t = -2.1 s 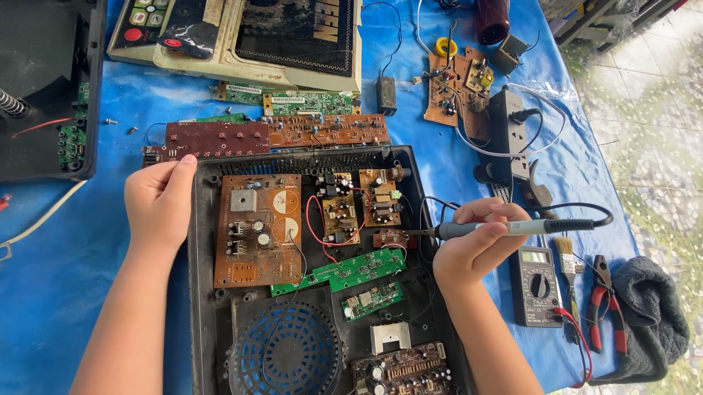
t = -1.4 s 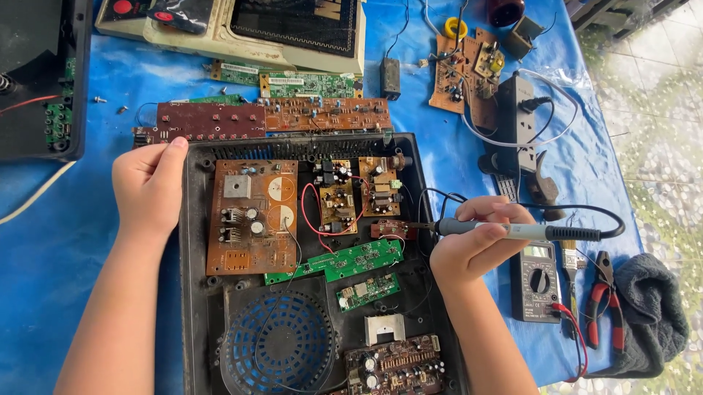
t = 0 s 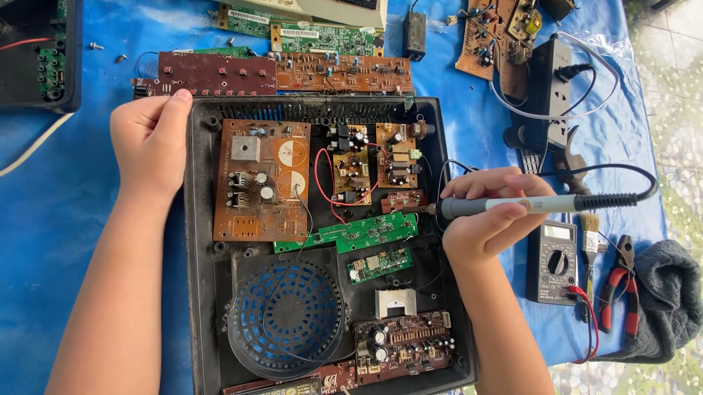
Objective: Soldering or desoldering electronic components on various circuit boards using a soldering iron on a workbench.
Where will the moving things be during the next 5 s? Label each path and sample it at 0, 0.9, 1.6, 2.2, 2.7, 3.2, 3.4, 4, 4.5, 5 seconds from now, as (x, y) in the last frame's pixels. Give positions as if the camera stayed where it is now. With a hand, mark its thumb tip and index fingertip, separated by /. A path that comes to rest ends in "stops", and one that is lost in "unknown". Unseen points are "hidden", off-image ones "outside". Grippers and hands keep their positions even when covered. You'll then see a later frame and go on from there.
gray soldering iron: (522, 205) (524, 210) (532, 205) (532, 204) (532, 210) (527, 226) (522, 229) (517, 232) (522, 230) (523, 220)
left hand: (183, 94)/(162, 145) (183, 93)/(164, 145) (183, 94)/(162, 146) (184, 94)/(165, 147) (185, 95)/(172, 148) (183, 94)/(172, 148) (186, 95)/(170, 148) (184, 94)/(169, 148) (186, 94)/(176, 148) (186, 95)/(176, 148)
right hand: (520, 209)/(510, 183) (520, 215)/(512, 187) (530, 210)/(519, 191) (533, 204)/(521, 190) (543, 212)/(528, 193) (536, 235)/(522, 207) (528, 240)/(515, 211) (520, 245)/(510, 214) (534, 246)/(516, 213) (530, 228)/(512, 204)

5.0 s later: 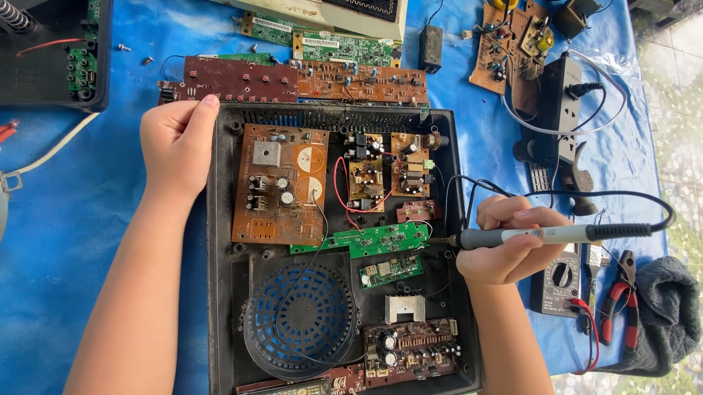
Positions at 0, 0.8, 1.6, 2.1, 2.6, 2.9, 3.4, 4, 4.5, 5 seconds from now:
gray soldering iron: (536, 235) (531, 231) (514, 233) (513, 234) (517, 236) (510, 232) (510, 230) (505, 231) (504, 240) (523, 243)
right hand: (543, 243)/(525, 219) (543, 240)/(521, 214) (518, 247)/(506, 214) (517, 249)/(505, 215) (523, 249)/(509, 214) (516, 250)/(500, 212) (515, 247)/(497, 209) (512, 246)/(495, 208) (503, 256)/(497, 217) (524, 259)/(516, 220)

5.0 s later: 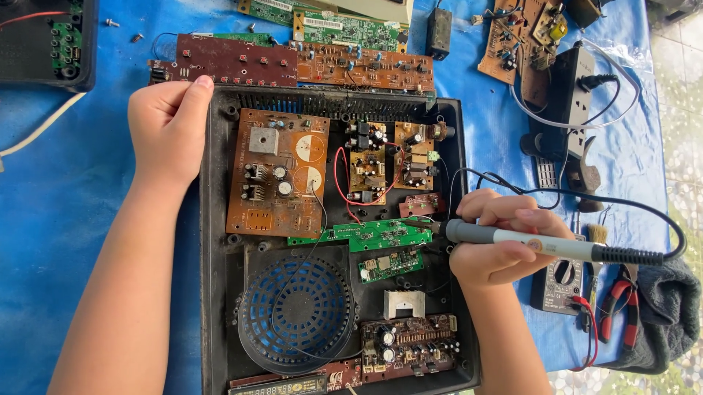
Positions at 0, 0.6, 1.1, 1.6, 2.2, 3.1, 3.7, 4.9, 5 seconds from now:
gray soldering iron: (532, 241) (524, 237) (536, 241) (533, 243) (503, 244) (505, 245) (509, 251) (544, 217) (548, 212)
right hand: (533, 258)/(525, 217) (516, 246)/(515, 213) (530, 240)/(531, 215) (527, 236)/(531, 215) (491, 252)/(497, 216) (494, 252)/(495, 219) (498, 258)/(501, 227) (545, 219)/(529, 191) (555, 220)/(536, 190)

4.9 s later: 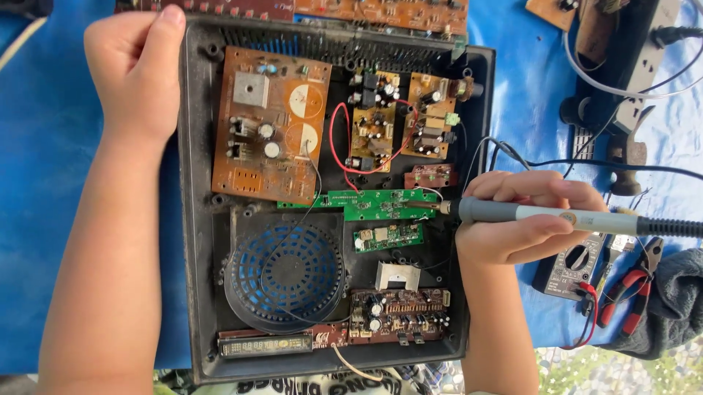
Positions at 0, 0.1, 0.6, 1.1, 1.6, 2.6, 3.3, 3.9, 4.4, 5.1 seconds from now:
gray soldering iron: (566, 218) (572, 213) (559, 210) (504, 261) (507, 253) (503, 278) (504, 303) (487, 317) (476, 318) (484, 320)
left hand: (175, 12)/(158, 76) (171, 13)/(147, 73) (124, 7)/(126, 82) (150, 120)/(126, 143) (156, 158)/(156, 159) (167, 151)/(170, 178) (165, 138)/(173, 164) (167, 136)/(177, 163) stops
right hand: (567, 223)/(555, 184) (579, 225)/(564, 184) (620, 215)/(570, 175) (480, 251)/(485, 239) (495, 250)/(495, 232) (488, 274)/(482, 252) (483, 298)/(483, 270) (455, 317)/(475, 275) (439, 316)/(457, 283) (448, 312)/(469, 283)

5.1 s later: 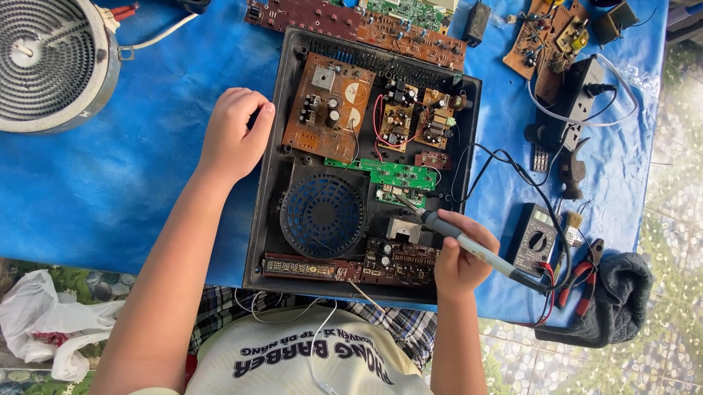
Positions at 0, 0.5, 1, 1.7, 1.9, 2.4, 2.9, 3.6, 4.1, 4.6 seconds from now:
gray soldering iron: (472, 246) (498, 238) (498, 236) (514, 264) (504, 274) (495, 274) (512, 281) (526, 289) (515, 287) (524, 298)
right hand: (449, 238)/(463, 224) (482, 227)/(492, 215) (483, 227)/(491, 214) (526, 263)/(520, 245) (507, 275)/(500, 251) (495, 274)/(486, 255) (518, 279)/(508, 264) (519, 287)/(514, 268) (503, 281)/(500, 266) (516, 294)/(510, 277)

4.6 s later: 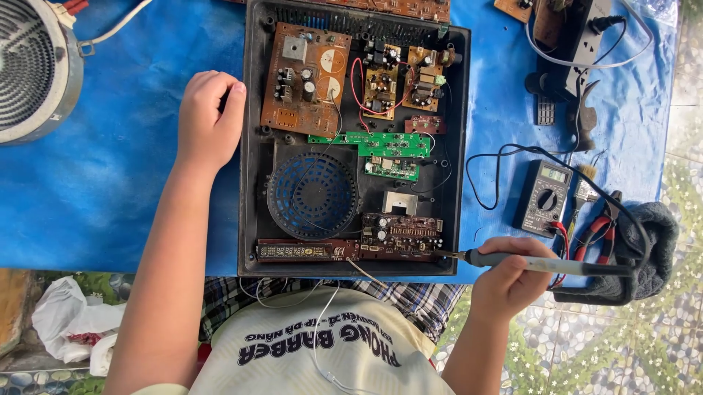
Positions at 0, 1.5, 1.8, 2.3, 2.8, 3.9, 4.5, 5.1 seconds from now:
gray soldering iron: (531, 263) (426, 262) (424, 259) (419, 265) (433, 262) (478, 185) (409, 76) (414, 101)
left hand: (239, 83)/(241, 105) (240, 85)/(245, 109) (240, 84)/(244, 108) (241, 85)/(244, 108) (240, 85)/(244, 109) (237, 82)/(235, 116) (244, 40)/(256, 59) (262, 65)/(283, 73)
right hand: (521, 260)/(516, 242) (405, 268)/(402, 256) (403, 264)/(400, 252) (399, 271)/(395, 261) (415, 268)/(412, 254) (460, 178)/(443, 175) (390, 61)/(383, 56) (397, 89)/(398, 76)

